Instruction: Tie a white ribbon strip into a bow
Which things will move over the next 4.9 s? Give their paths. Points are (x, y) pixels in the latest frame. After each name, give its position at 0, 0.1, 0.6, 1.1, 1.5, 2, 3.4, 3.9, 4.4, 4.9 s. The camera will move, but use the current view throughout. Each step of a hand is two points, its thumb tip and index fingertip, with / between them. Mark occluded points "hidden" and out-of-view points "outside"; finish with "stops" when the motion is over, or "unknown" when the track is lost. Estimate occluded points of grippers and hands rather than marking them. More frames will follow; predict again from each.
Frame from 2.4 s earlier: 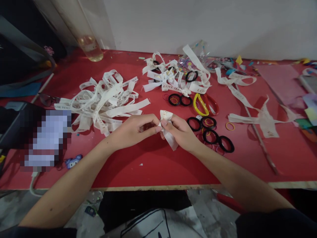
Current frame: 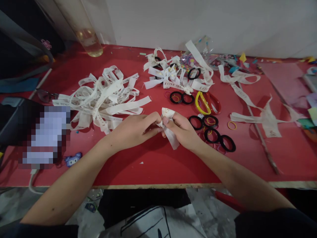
left hand: (160, 130)/(158, 127) (160, 130)/(158, 127) (160, 130)/(158, 127) (160, 131)/(158, 129) (160, 132)/(158, 129) (160, 131)/(159, 129) (160, 131)/(157, 132) (159, 131)/(157, 132) (160, 132)/(156, 132) (166, 133)/(164, 136)

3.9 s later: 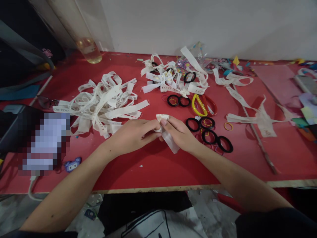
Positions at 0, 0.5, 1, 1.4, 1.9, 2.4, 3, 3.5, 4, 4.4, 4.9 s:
left hand: (157, 134)/(155, 135) (158, 135)/(154, 135) (163, 136)/(162, 139) (163, 133)/(161, 139) (164, 137)/(167, 138) (161, 127)/(155, 135) (161, 126)/(154, 134) (160, 128)/(152, 138) stops
right hand: (161, 120)/(158, 128) (161, 120)/(158, 128) (165, 118)/(162, 128) (165, 118)/(163, 129) (166, 117)/(167, 131) (165, 119)/(163, 132) (163, 121)/(161, 134) (161, 123)/(160, 135) (160, 124)/(158, 138) (159, 124)/(158, 138) (161, 123)/(160, 136)

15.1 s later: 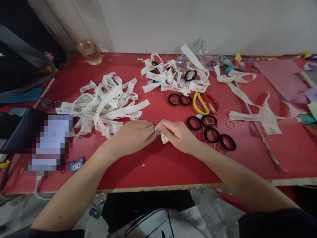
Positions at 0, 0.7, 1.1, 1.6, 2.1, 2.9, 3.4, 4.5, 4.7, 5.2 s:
right hand: (158, 127)/(166, 136) (157, 127)/(165, 136) (158, 127)/(166, 136) (158, 126)/(166, 136) (158, 126)/(164, 136) (158, 127)/(164, 136) (162, 127)/(165, 137) (163, 127)/(164, 135) (161, 132)/(162, 134) (160, 137)/(161, 135)

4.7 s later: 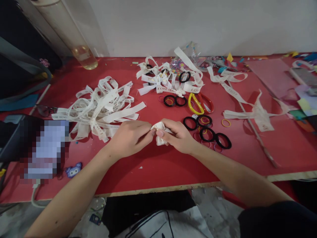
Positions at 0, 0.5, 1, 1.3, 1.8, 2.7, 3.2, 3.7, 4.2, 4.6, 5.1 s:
white ribbon bow: (160, 132) (160, 131) (160, 135) (159, 136) (159, 135) (158, 136) (158, 137) (162, 141) (162, 139) (161, 137) (160, 135)
left hand: (153, 131)/(146, 141) (153, 132)/(145, 140) (155, 135)/(147, 141) (154, 135)/(146, 141) (153, 136)/(147, 141) (151, 136)/(145, 140) (152, 135)/(145, 140) (156, 137)/(150, 146) (156, 133)/(145, 142) (155, 130)/(150, 142) (154, 128)/(149, 141)
right hand: (156, 134)/(158, 136) (155, 139)/(157, 136) (155, 142)/(158, 140) (155, 142)/(158, 140) (154, 140)/(158, 139) (152, 136)/(157, 139) (152, 136)/(157, 139) (157, 134)/(158, 142) (158, 130)/(161, 140) (159, 128)/(159, 141) (167, 121)/(155, 140)

